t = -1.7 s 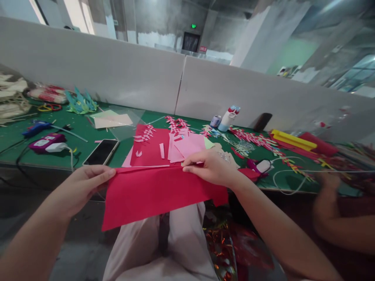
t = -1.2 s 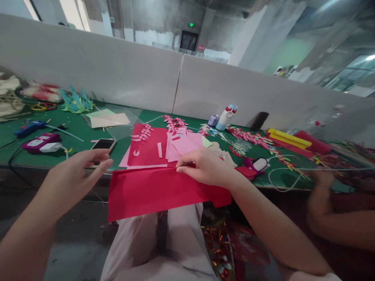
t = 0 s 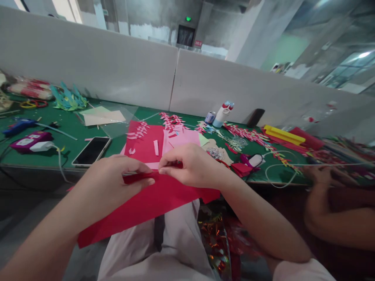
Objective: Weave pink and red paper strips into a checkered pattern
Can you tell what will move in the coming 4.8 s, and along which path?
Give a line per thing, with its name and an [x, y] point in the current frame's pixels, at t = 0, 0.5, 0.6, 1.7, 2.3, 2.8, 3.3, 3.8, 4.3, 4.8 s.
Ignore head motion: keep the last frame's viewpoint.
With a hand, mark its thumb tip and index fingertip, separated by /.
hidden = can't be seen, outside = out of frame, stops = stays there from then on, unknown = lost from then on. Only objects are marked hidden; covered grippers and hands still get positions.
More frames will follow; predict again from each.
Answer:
red paper sheet: [149, 200] [142, 196] [142, 196] [145, 198] [151, 192] [153, 191] [156, 190] [158, 190] [163, 189] [163, 189]
left hand: [149, 177]/[148, 177] [146, 174]/[144, 176] [146, 174]/[145, 176] [144, 175]/[143, 178] [141, 180]/[138, 175] [143, 177]/[141, 177] [144, 180]/[142, 172] [142, 178]/[141, 178] [141, 180]/[140, 172] [139, 179]/[138, 177]
right hand: [162, 169]/[161, 174] [157, 172]/[157, 175] [156, 171]/[156, 174] [152, 173]/[152, 175] [159, 168]/[158, 172] [152, 172]/[151, 176] [156, 170]/[154, 175] [150, 175]/[149, 177] [154, 170]/[152, 173] [155, 171]/[152, 176]

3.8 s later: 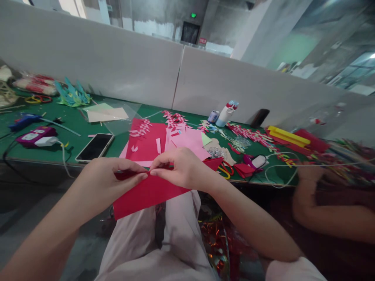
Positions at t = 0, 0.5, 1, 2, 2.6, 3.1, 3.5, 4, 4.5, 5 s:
red paper sheet: [161, 187] [166, 187] [166, 187] [159, 162] [160, 145] [154, 174] [152, 180] [164, 179] [169, 176] [155, 182]
left hand: [145, 175]/[144, 175] [144, 177]/[143, 169] [142, 176]/[141, 174] [130, 167]/[128, 166] [167, 185]/[163, 173] [154, 166]/[154, 165] [149, 174]/[147, 178] [127, 174]/[125, 180] [118, 164]/[121, 169] [131, 156]/[132, 155]
right hand: [153, 172]/[152, 175] [157, 167]/[155, 171] [159, 168]/[155, 173] [180, 150]/[175, 158] [167, 154]/[167, 154] [165, 167]/[160, 170] [174, 170]/[169, 173] [190, 166]/[186, 171] [191, 169]/[190, 172] [171, 177]/[167, 174]

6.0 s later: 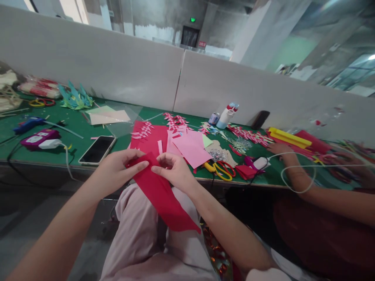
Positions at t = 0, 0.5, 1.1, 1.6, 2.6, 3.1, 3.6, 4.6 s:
red paper sheet: [159, 194] [157, 197] [158, 216] [160, 216] [168, 218] [168, 222] stops
left hand: [149, 162]/[145, 165] [141, 158]/[136, 162] [148, 168]/[147, 168] [152, 169]/[150, 173] [151, 165]/[154, 170] [154, 166]/[150, 170] [153, 163]/[148, 167] [156, 165]/[149, 166]
right hand: [150, 169]/[156, 165] [154, 174]/[158, 170] [150, 163]/[151, 161] [153, 165]/[152, 164] [154, 164]/[154, 165] stops

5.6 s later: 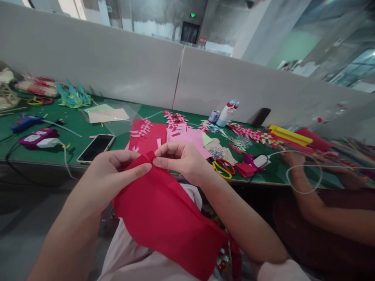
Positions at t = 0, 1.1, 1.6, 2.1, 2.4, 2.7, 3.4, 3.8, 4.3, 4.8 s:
red paper sheet: [164, 216] [163, 215] [164, 214] [162, 209] [162, 209] [161, 212] [155, 197] [143, 174] [145, 179] [144, 190]
right hand: [153, 163]/[155, 159] [154, 165]/[157, 161] [153, 169]/[156, 163] [153, 167]/[155, 165] [153, 170]/[156, 164] [154, 169]/[155, 165] [155, 159]/[159, 157] [160, 148]/[163, 149] [148, 153]/[151, 152] [144, 163]/[150, 159]

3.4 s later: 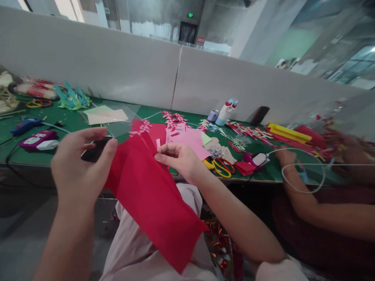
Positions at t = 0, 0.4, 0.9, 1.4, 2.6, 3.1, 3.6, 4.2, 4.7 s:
red paper sheet: [154, 197] [141, 174] [144, 178] [142, 190] [146, 192] stops
left hand: [115, 144]/[109, 137] [106, 156]/[90, 146] [136, 159]/[136, 153] [140, 160]/[134, 158] [140, 155]/[133, 155] [147, 159]/[139, 154] [147, 160]/[139, 154] stops
right hand: [153, 158]/[157, 156] [158, 148]/[161, 149] [146, 153]/[150, 152] [141, 162]/[148, 159] [146, 162]/[151, 157] [148, 162]/[152, 157] [148, 161]/[154, 157] stops

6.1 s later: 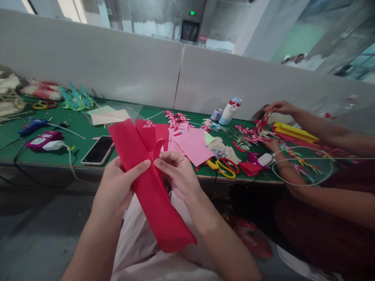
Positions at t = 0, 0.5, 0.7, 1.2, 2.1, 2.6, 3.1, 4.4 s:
red paper sheet: [148, 189] [148, 189] [148, 190] [147, 186] [148, 185] [147, 186] [148, 186] [145, 158]
left hand: [154, 160]/[144, 155] [153, 159]/[144, 153] [152, 159]/[143, 153] [154, 161]/[143, 155] [156, 161]/[143, 153] [154, 162]/[143, 153] [156, 163]/[145, 155] [157, 162]/[152, 160]

